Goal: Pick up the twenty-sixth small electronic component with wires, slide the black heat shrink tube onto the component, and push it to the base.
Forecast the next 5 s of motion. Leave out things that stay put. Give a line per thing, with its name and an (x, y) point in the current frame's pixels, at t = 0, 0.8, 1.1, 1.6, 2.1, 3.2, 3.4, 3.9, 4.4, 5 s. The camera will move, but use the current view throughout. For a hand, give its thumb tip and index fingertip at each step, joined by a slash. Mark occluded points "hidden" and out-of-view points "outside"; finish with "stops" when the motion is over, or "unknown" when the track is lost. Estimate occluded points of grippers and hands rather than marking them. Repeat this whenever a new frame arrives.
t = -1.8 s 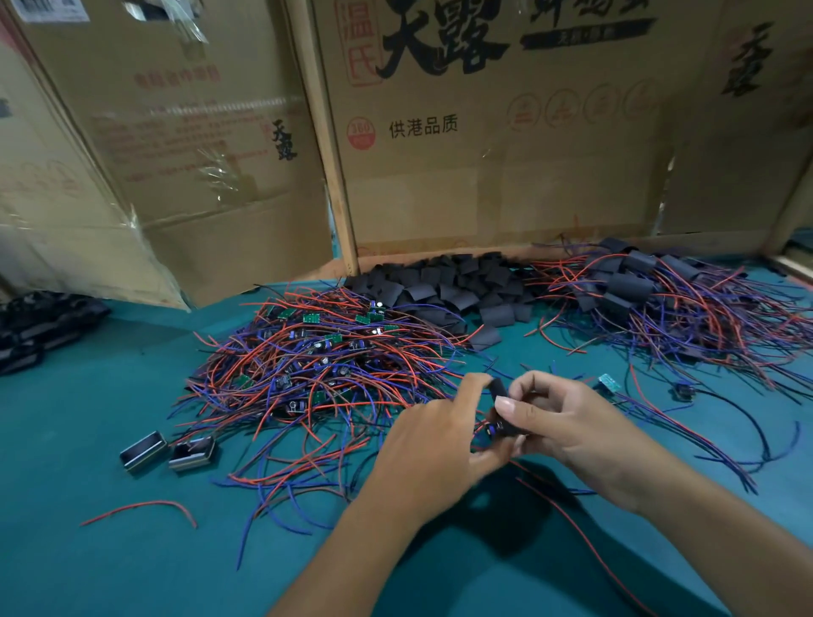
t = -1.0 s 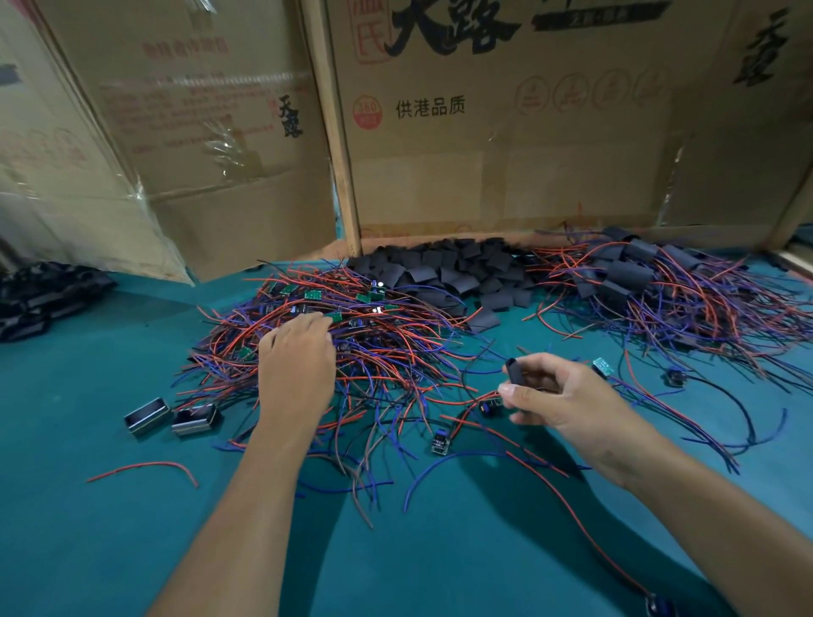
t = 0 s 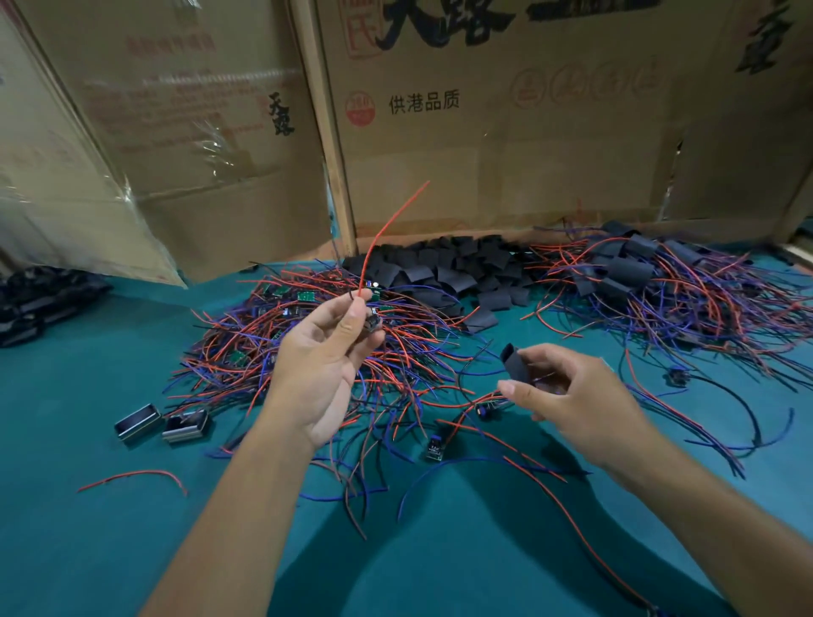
black heat shrink tube: (517, 366) (506, 373) (513, 353) (510, 355) (504, 361) (512, 392) (543, 367) (530, 379) (491, 421) (540, 371)
small circuit board with wires: (371, 323) (409, 341) (456, 378) (454, 422) (422, 453) (388, 466) (381, 460) hidden hidden (462, 405)
left hand: (359, 307)/(370, 295) (412, 319)/(430, 320) (467, 357)/(482, 365) (496, 374)/(505, 407) (474, 368)/(486, 394) (470, 384)/(470, 408) (456, 376)/(462, 401) (466, 385)/(469, 406) (475, 387)/(479, 374) (460, 425)/(453, 406)
right hand: (497, 387)/(506, 374) (488, 399)/(498, 381) (504, 380)/(484, 355) (504, 381)/(480, 357) (500, 397)/(481, 364) (501, 416)/(491, 373) (534, 389)/(526, 353) (513, 409)/(512, 369) (484, 431)/(482, 413) (545, 379)/(536, 382)

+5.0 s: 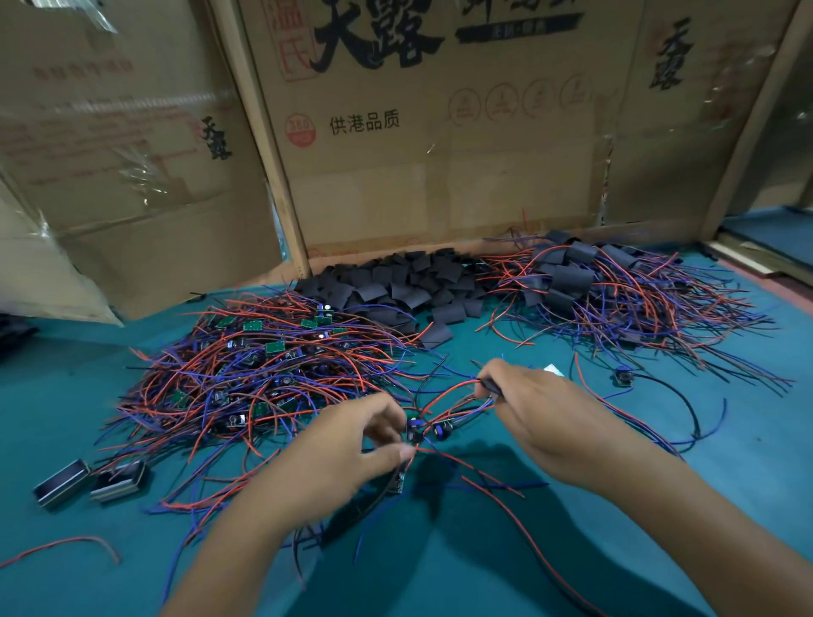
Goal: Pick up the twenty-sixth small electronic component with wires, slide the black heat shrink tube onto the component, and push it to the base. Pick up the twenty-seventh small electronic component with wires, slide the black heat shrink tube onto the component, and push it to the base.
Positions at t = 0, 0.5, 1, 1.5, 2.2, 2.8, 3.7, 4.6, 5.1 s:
black heat shrink tube: (490, 387) (492, 398) (495, 417) (478, 430) (477, 435) (476, 432) hidden hidden hidden
small circuit board with wires: (415, 429) (403, 412) (435, 424) (461, 427) (461, 433) hidden hidden hidden hidden
black heat shrink tube: hidden hidden hidden hidden hidden hidden hidden (434, 308) (449, 405)
left hand: (415, 450)/(406, 430) (411, 417)/(417, 412) (438, 425)/(424, 410) (459, 423)/(454, 425) (453, 434)/(449, 427) (427, 417)/(419, 419) (352, 378)/(344, 392) (379, 381)/(360, 391) (468, 428)/(450, 374)
right hand: (495, 394)/(486, 399) (483, 405)/(498, 418) (453, 447)/(493, 406) (434, 456)/(487, 421) (438, 461)/(491, 432) (443, 429)/(470, 416) (432, 298)/(442, 299) (442, 295)/(460, 316) (444, 396)/(430, 425)

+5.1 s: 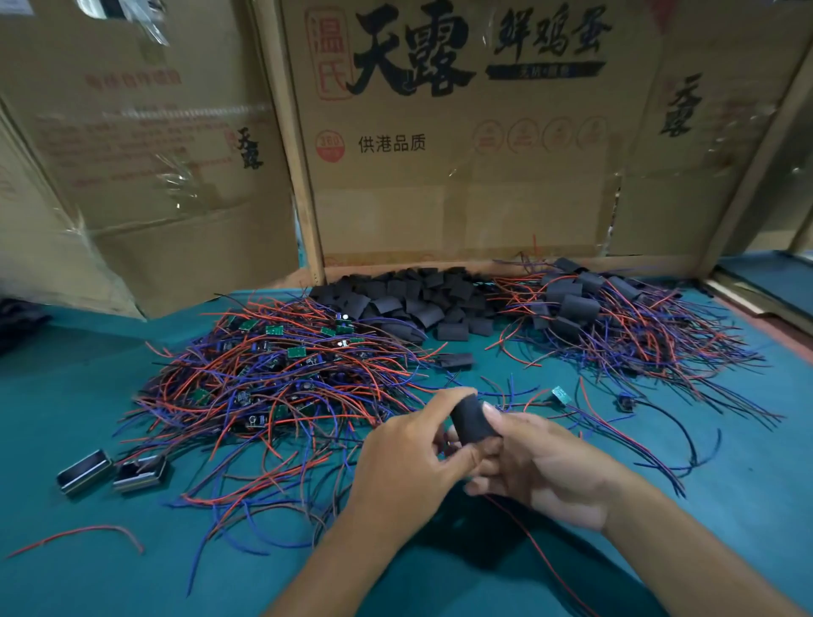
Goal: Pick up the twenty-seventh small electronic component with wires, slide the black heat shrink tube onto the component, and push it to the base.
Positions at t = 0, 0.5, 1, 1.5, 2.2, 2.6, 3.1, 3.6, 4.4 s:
black heat shrink tube: (471, 420) (486, 400) (484, 404) (492, 395) (487, 403) (468, 428) (467, 424) (453, 446) (453, 434)
small circuit board with wires: hidden hidden hidden hidden (358, 344) (342, 329) (340, 327) (345, 320) (415, 345)
left hand: (491, 442)/(472, 391) (333, 334)/(330, 337) (293, 363)/(289, 352) (277, 335)/(276, 325) (360, 353)/(360, 337) (341, 355)/(331, 332) (352, 350)/(346, 322) (360, 353)/(358, 321) (425, 385)/(427, 348)
right hand: (469, 411)/(451, 437) (490, 393)/(464, 406) (486, 397)/(462, 410) (491, 386)/(469, 399) (489, 396)/(477, 407) (455, 444)/(460, 427) (462, 443)/(453, 405) (450, 463)/(433, 429) (434, 446)/(443, 430)

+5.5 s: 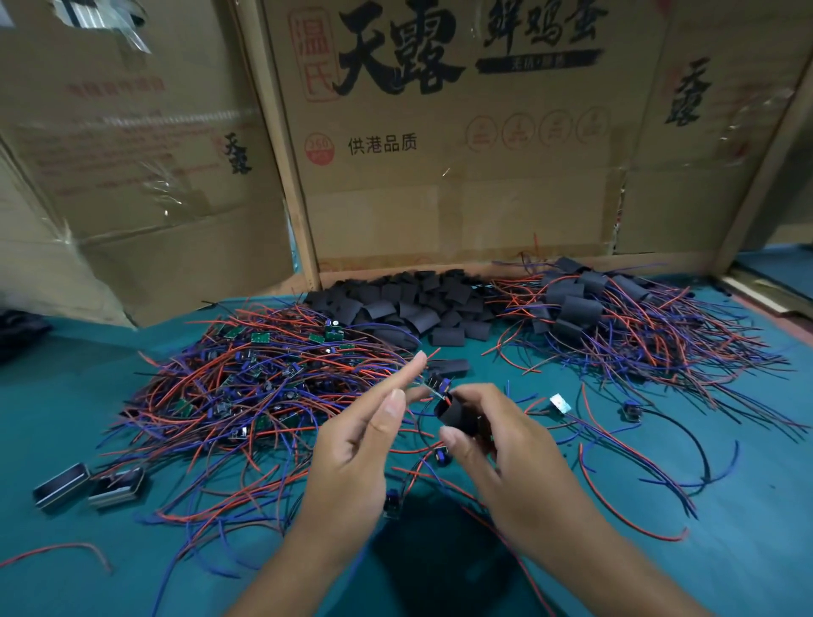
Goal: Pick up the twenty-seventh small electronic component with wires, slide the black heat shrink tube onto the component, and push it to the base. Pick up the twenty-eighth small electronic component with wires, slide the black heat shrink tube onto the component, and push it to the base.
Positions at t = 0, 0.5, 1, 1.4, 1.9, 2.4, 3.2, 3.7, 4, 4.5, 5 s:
black heat shrink tube: (459, 415) (467, 409) (456, 413) (457, 414) (462, 414) (470, 422) (537, 313) (564, 269) stops
small circuit board with wires: (438, 385) (437, 396) (434, 403) (436, 406) hidden hidden hidden hidden hidden hidden hidden
black heat shrink tube: (448, 368) (448, 368) (448, 368) (448, 368) (448, 368) (448, 368) (448, 368) (443, 396) (438, 416) (467, 433) (467, 431)
left hand: (405, 394)/(424, 358) (420, 410)/(430, 377) (417, 409)/(423, 388) (422, 414)/(427, 393) (433, 414)/(453, 390) (447, 430)/(450, 378) (398, 407)/(390, 360) (401, 411)/(394, 370) (463, 443)/(430, 376) (433, 439)/(419, 376) (298, 347)/(280, 344)
right hand: (440, 431)/(441, 408) (447, 423)/(444, 406) (444, 427)/(436, 421) (443, 427)/(434, 414) (450, 417)/(434, 404) (452, 429)/(455, 432) (503, 295)/(503, 274) (452, 334)/(465, 338) (436, 411)/(459, 428) (457, 442)/(450, 438) (455, 442)/(456, 430)

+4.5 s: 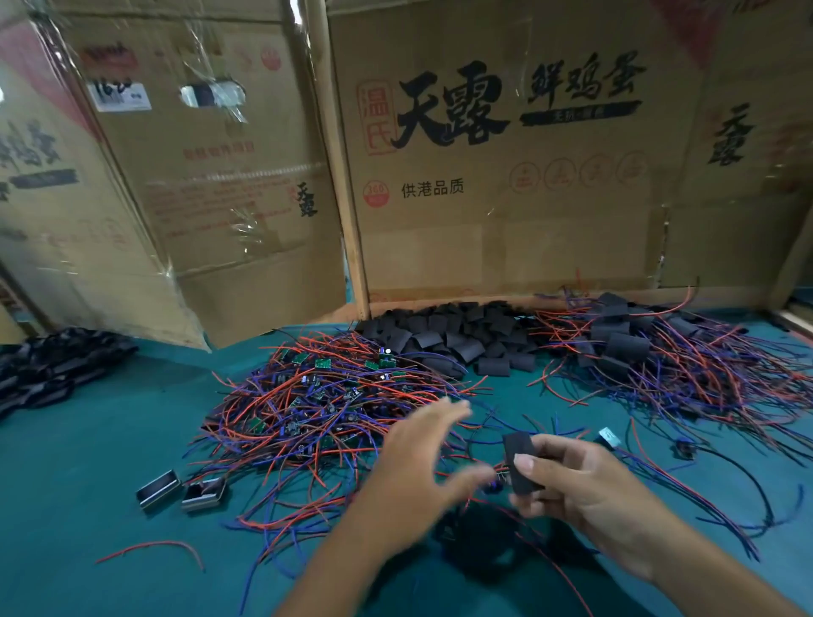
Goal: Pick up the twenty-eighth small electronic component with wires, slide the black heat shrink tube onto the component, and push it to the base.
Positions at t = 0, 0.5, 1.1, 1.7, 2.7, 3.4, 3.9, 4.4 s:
black heat shrink tube: (522, 462) (523, 459) (527, 448) (531, 447) (535, 438) (531, 440) (579, 402) (559, 419)
left hand: (491, 465)/(475, 405) (360, 374)/(343, 371) (398, 387)/(425, 374) (471, 444)/(482, 450) (511, 461)/(519, 457) (502, 446)/(501, 478) (461, 414)/(473, 431) (473, 425)/(486, 450)
right hand: (514, 469)/(505, 466) (513, 469)/(511, 458) (518, 464)/(518, 452) (532, 458)/(506, 431) (533, 437)/(507, 421) (537, 443)/(509, 426) (564, 423)/(568, 397) (544, 441)/(551, 409)

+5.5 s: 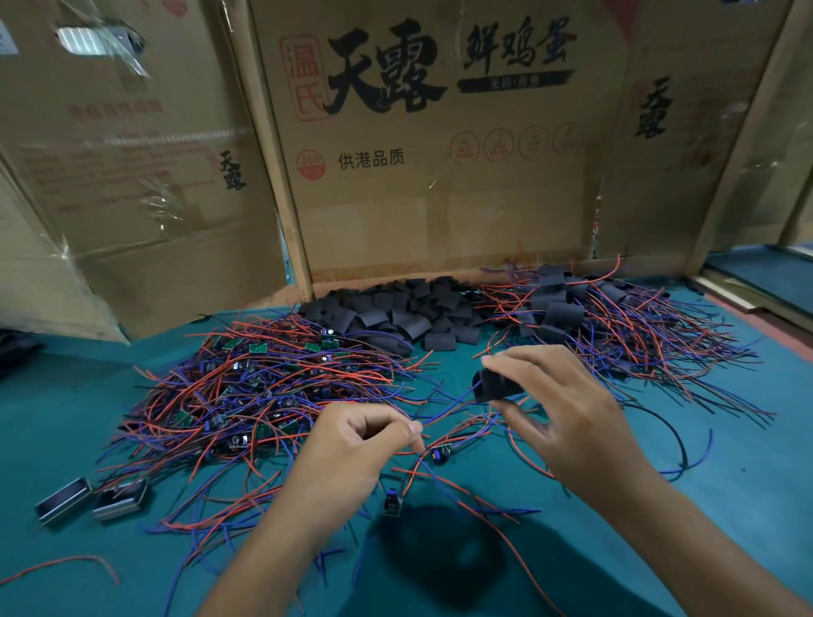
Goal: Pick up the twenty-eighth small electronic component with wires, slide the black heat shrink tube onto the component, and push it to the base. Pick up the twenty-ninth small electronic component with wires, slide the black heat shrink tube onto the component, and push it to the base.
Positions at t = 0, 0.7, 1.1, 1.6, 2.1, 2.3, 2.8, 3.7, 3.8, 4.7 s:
black heat shrink tube: (497, 384) (453, 445) (490, 408) (471, 426) (466, 428) (465, 432) (483, 423) hidden hidden hidden
small circuit board with wires: hidden (423, 432) (420, 422) (443, 426) hidden hidden hidden hidden hidden hidden
left hand: (413, 420)/(418, 455) (422, 475)/(442, 419) (427, 443)/(413, 432) (444, 446)/(440, 427) (433, 437)/(448, 434) (435, 437)/(449, 438) (429, 436)/(444, 419) (323, 392)/(328, 385) (323, 393)/(326, 388) (462, 458)/(445, 438)
right hand: (497, 397)/(490, 358) (447, 466)/(434, 426) (478, 426)/(470, 391) (460, 443)/(445, 407) (458, 439)/(437, 415) (458, 438)/(437, 424) (469, 434)/(486, 439) (453, 319)/(463, 325) (436, 320)/(462, 329) (455, 430)/(469, 430)

